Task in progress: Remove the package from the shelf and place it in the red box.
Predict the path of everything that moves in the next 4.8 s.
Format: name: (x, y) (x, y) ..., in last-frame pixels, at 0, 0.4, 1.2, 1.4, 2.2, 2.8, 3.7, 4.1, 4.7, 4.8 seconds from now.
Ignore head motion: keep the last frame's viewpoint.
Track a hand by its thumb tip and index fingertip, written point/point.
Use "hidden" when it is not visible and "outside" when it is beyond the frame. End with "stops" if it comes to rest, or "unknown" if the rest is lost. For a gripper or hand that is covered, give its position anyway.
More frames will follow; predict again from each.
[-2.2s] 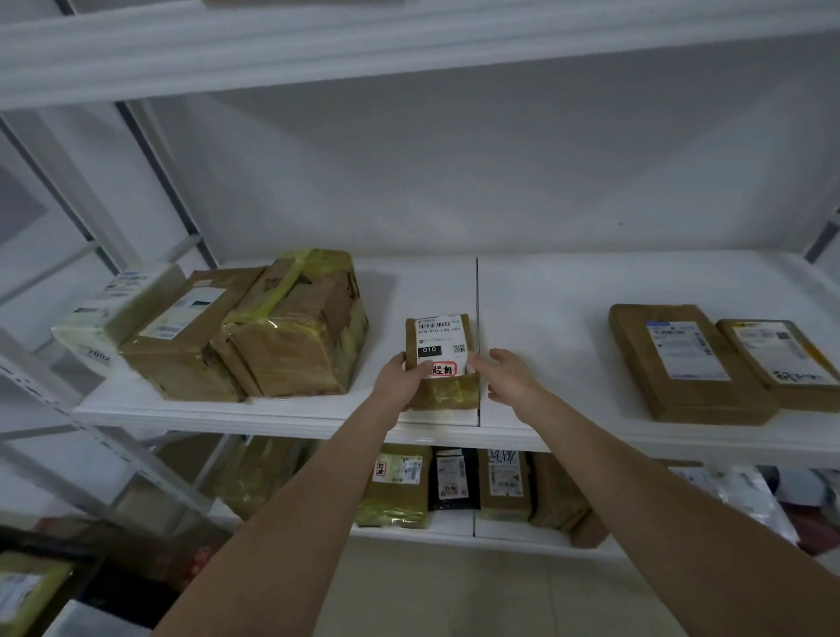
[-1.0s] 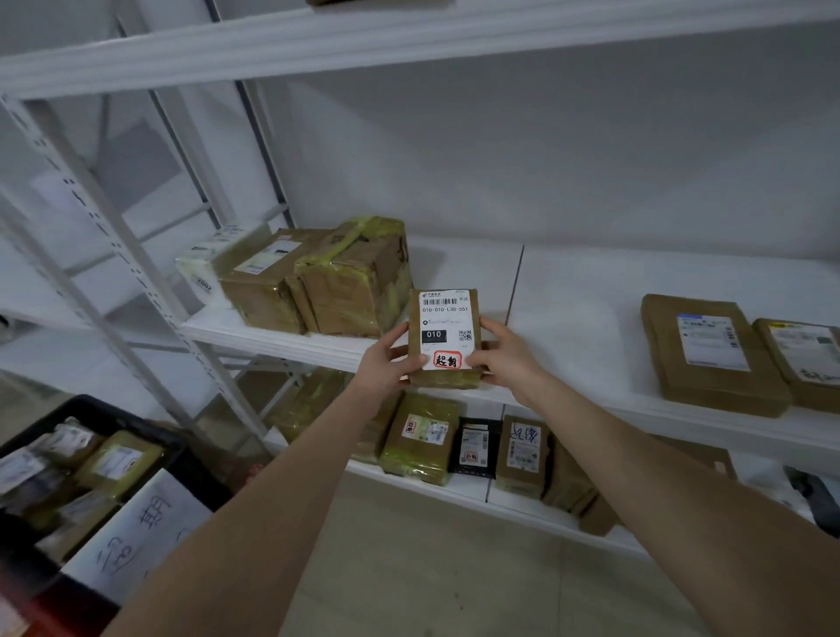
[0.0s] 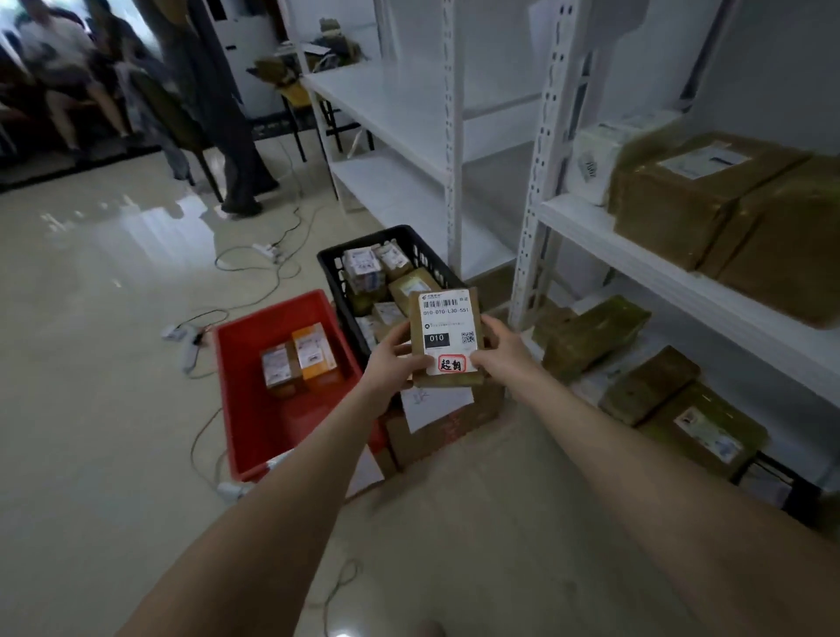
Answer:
small brown parcel with 010 label: (446, 338) (323, 345) (277, 389) (275, 395) (265, 376) (265, 376) hidden hidden hidden hidden
large box with yellow tape: (785, 243) (785, 243) (785, 243) (785, 243) (785, 243) (785, 243) (785, 243) (797, 253) outside outside
left hand: (433, 363)/(415, 323) (316, 371)/(300, 342) (276, 393)/(268, 398) (274, 404)/(269, 406) (280, 392)/(270, 369) (356, 308)/(359, 273) (793, 381)/(824, 314) outside outside outside
right hand: (468, 359)/(480, 312) (348, 362)/(354, 326) (299, 403)/(296, 385) (291, 402)/(292, 388) (298, 383)/(306, 366) (373, 305)/(388, 283) outside outside outside outside

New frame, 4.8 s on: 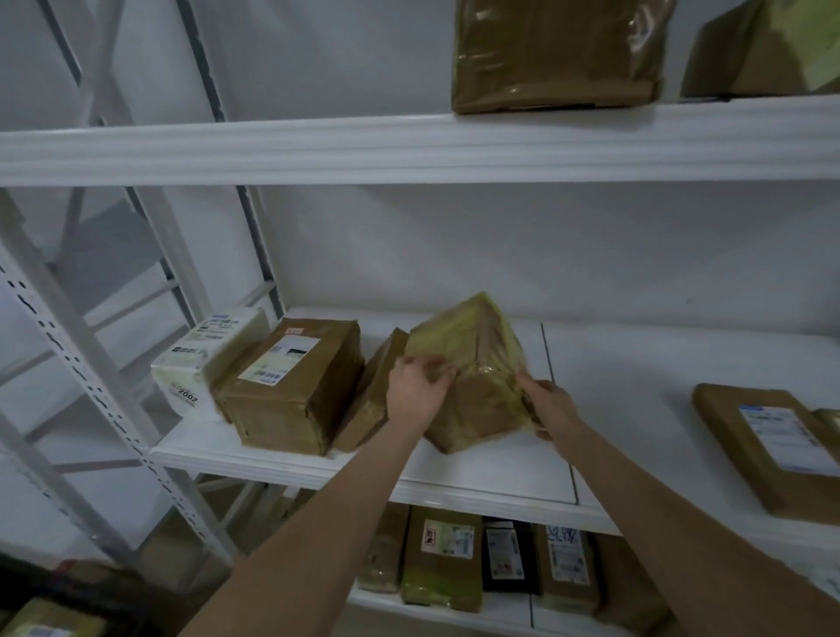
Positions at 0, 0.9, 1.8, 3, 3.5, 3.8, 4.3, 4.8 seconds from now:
large box with yellow tape: (466, 373) (523, 386) (559, 380) (553, 389) (593, 386) (619, 388) (633, 391) (688, 395)
left hand: (455, 364)/(441, 356) (491, 379)/(479, 369) (495, 325)/(513, 350) (500, 374)/(510, 372) (578, 394)/(566, 363) (622, 394)/(587, 375) (659, 387)/(613, 363) (633, 398)/(599, 371)
right hand: (516, 367)/(516, 389) (584, 407)/(579, 378) (632, 401)/(621, 387) (625, 400)/(610, 409) (638, 392)/(677, 347) (676, 387)/(717, 364) (664, 395)/(687, 367) (659, 397)/(681, 361)

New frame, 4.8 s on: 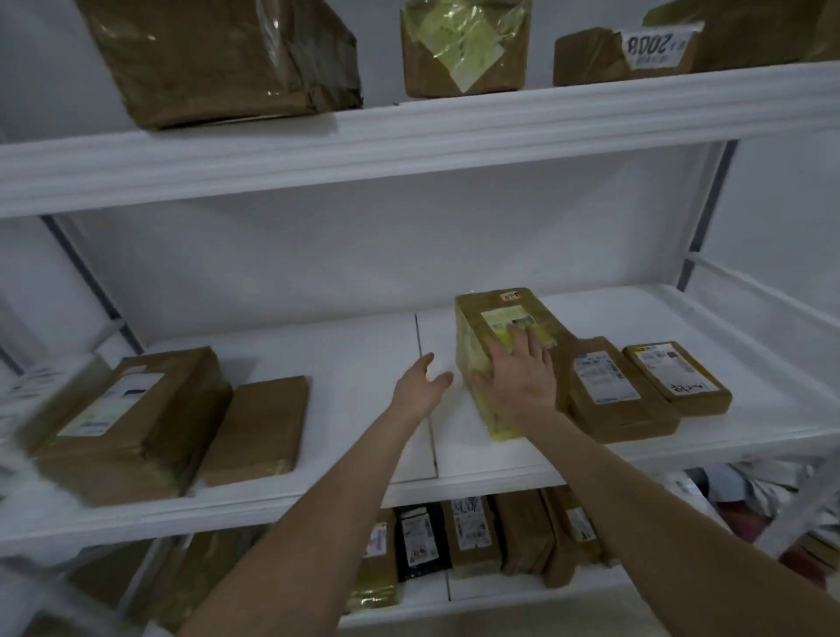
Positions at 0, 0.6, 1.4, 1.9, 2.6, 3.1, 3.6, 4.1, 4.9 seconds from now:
flat brown cardboard box: (257, 429) (258, 425) (326, 386) (334, 393) (337, 393) (280, 448) (94, 632) outside outside
left hand: (452, 370)/(429, 351) (253, 443)/(237, 422) (264, 405)/(265, 375) (277, 388)/(288, 390) (280, 421)/(279, 394) (213, 499)/(235, 465) outside outside outside
right hand: (469, 366)/(487, 330) (264, 449)/(286, 423) (340, 408)/(355, 397) (366, 375)/(364, 375) (361, 406)/(358, 383) (297, 466)/(294, 449) outside/(101, 632) outside outside

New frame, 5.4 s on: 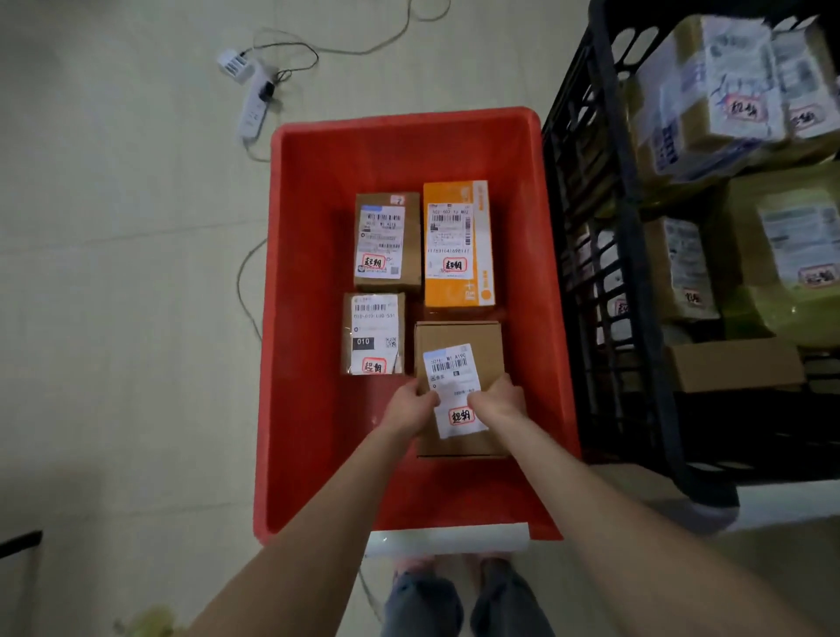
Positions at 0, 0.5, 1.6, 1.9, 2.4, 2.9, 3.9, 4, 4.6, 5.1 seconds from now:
left hand: (432, 403)/(439, 396) (434, 399)/(426, 369) unknown
right hand: (471, 399)/(495, 384) (467, 397)/(480, 365) unknown

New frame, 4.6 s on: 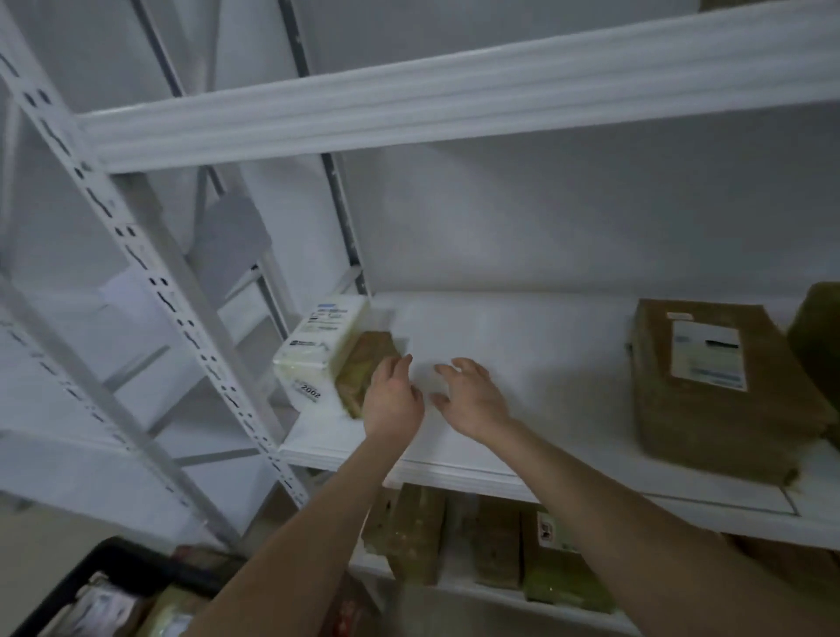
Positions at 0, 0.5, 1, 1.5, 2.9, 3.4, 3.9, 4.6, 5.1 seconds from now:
narrow taped parcel with 010 label: (364, 372) (377, 374) (444, 380) (492, 359) (523, 362) (511, 376) (419, 426) outside outside
white wrapped package: (319, 353) (331, 341) (391, 346) stops
left hand: (410, 386)/(406, 355) (344, 360)/(328, 344) (390, 353)/(390, 341) (457, 359)/(426, 337) (499, 391)/(491, 360) (494, 422)/(485, 375) (409, 493)/(393, 436) outside outside
right hand: (434, 391)/(436, 361) (364, 374)/(365, 371) (416, 377)/(454, 375) (500, 390)/(519, 368) (547, 381)/(553, 364) (542, 417)/(544, 371) (456, 464)/(450, 413) outside outside

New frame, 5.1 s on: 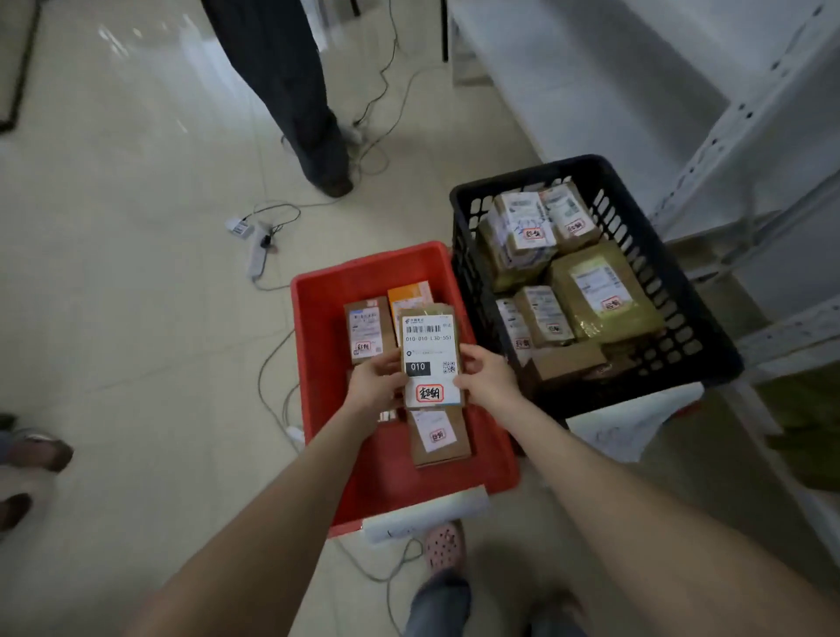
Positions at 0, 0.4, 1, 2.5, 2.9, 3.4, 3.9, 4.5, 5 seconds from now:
narrow taped parcel with 010 label: (429, 357) (417, 429) (386, 456) hidden hidden hidden hidden hidden hidden
left hand: (405, 385)/(410, 355) (398, 449)/(398, 429) (373, 462)/(376, 458) (838, 426)/outside outside outside unknown
right hand: (456, 384)/(459, 347) (435, 441)/(435, 420) (401, 459)/(401, 450) outside outside outside unknown

